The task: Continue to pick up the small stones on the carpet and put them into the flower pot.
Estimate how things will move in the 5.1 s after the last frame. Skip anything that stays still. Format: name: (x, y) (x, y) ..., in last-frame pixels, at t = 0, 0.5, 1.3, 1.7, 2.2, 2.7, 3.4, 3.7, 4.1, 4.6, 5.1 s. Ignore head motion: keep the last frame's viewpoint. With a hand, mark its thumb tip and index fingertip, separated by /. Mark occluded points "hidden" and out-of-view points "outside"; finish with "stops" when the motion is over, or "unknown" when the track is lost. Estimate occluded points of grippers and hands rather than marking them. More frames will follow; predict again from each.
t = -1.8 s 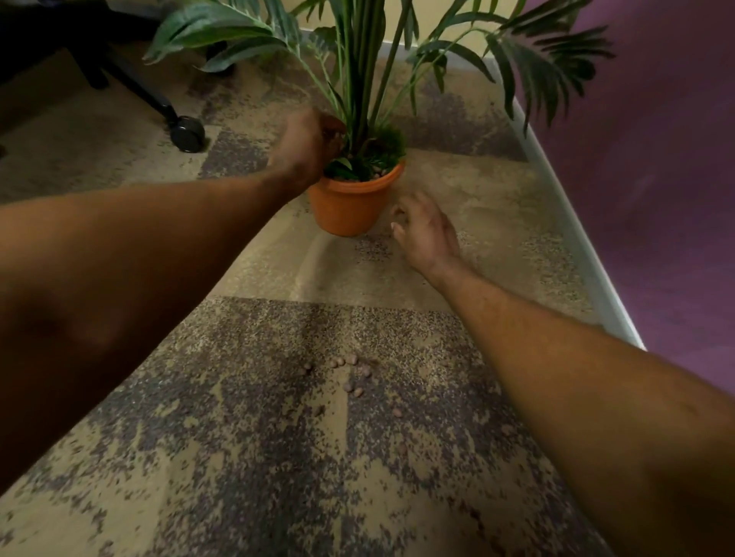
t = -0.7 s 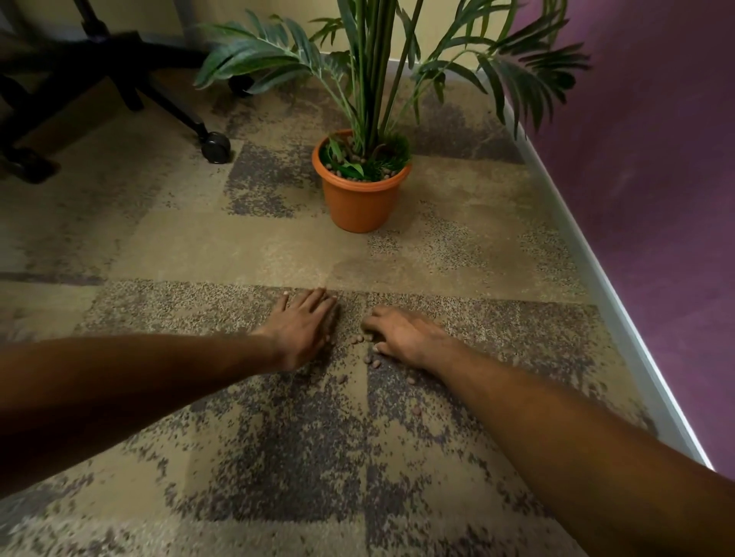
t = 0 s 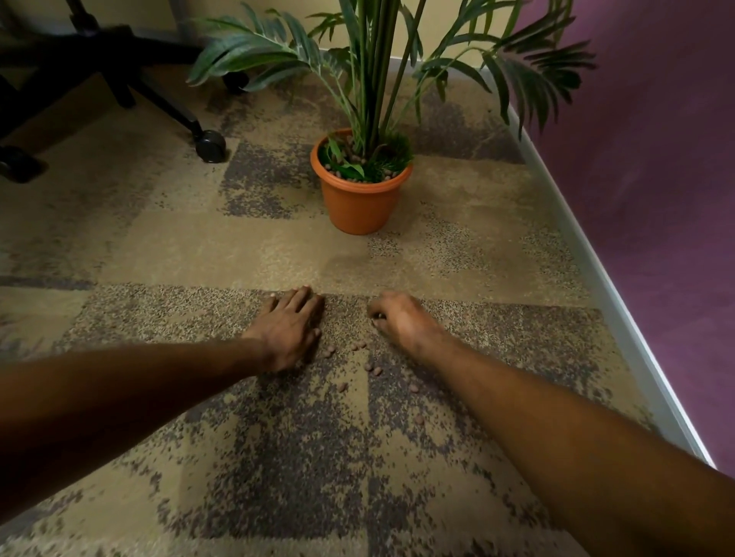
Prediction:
small brown stone: (376, 318) (379, 155) hidden hidden hidden hidden hidden hidden hidden hidden hidden
small brown stone: (328, 353) (328, 353) (328, 353) (328, 353) (322, 359) (342, 250) (365, 164) hidden hidden hidden hidden
small brown stone: (363, 345) (363, 345) (363, 345) (363, 345) (363, 345) (363, 345) (363, 345) (363, 345) (363, 345) (357, 345) (345, 311)
right hand: (380, 313)/(371, 314) (383, 159)/(380, 150) (375, 187)/(368, 163) (352, 332)/(345, 311) (339, 376)/(323, 366) (356, 255)/(347, 250) (370, 161)/(363, 155) (382, 159)/(374, 154) (387, 232)/(381, 216) (365, 357)/(345, 342) (353, 325)/(340, 313)

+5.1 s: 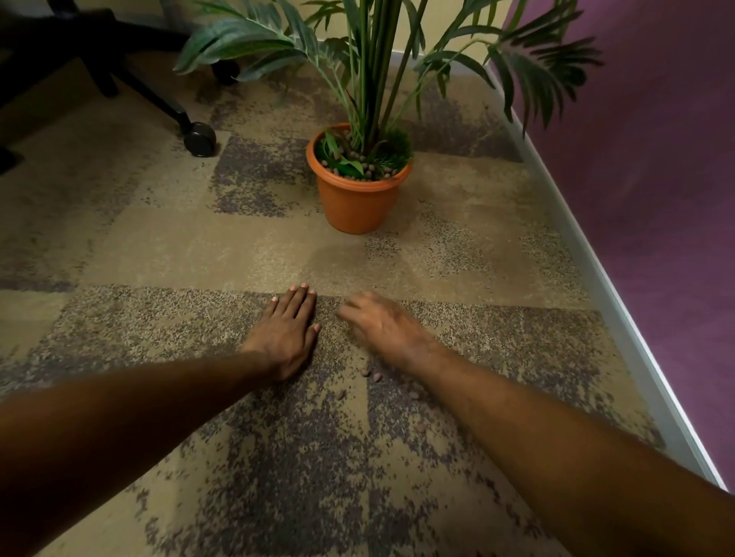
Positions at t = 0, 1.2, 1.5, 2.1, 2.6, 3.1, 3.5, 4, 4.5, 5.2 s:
small brown stone: (343, 315) (328, 160) hidden hidden hidden hidden hidden hidden hidden hidden
small brown stone: (366, 372) (366, 372) (366, 372) (366, 372) (366, 373) (360, 308) (386, 184) (385, 157) hidden hidden
small brown stone: (377, 377) (377, 377) (377, 377) (377, 377) (370, 376) (364, 311) (388, 186) (387, 159) hidden hidden
right hand: (352, 330)/(338, 317) (332, 158)/(337, 149) (339, 155)/(336, 142) (351, 328)/(348, 318) (372, 390)/(363, 380) (351, 323)/(356, 324) (393, 186)/(385, 177) (387, 161)/(385, 154) (400, 189)/(390, 179) (409, 392)/(413, 383)

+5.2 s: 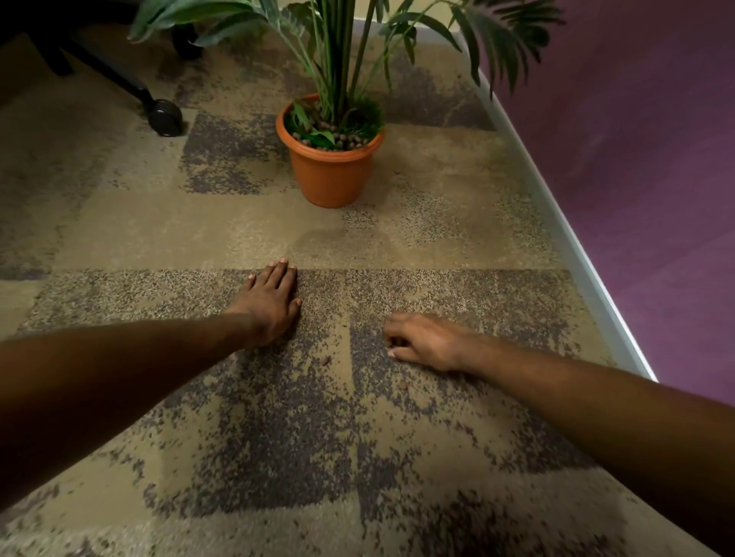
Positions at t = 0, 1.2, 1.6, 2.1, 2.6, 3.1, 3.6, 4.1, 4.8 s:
small brown stone: (325, 353) (325, 353) (314, 357) (320, 310) (353, 148) (366, 123) hidden hidden hidden
small brown stone: hidden hidden hidden hidden hidden hidden hidden (402, 284) (395, 265)
right hand: (390, 354)/(394, 345) (355, 355)/(339, 354) (333, 355)/(319, 354) (325, 304)/(317, 303) (360, 148)/(353, 145) (378, 121)/(370, 118) (389, 122)/(385, 117) (402, 291)/(407, 282) (402, 269)/(394, 267)

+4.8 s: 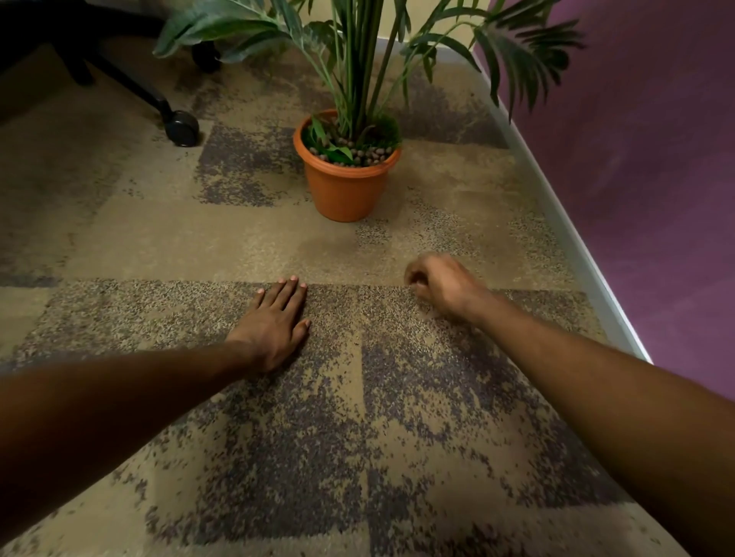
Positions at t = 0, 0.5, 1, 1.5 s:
small brown stone: (410, 284) (373, 171) (374, 143) (382, 133)
right hand: (417, 288)/(409, 285) (380, 173)/(373, 168) (383, 147)/(376, 141) (390, 138)/(385, 134)

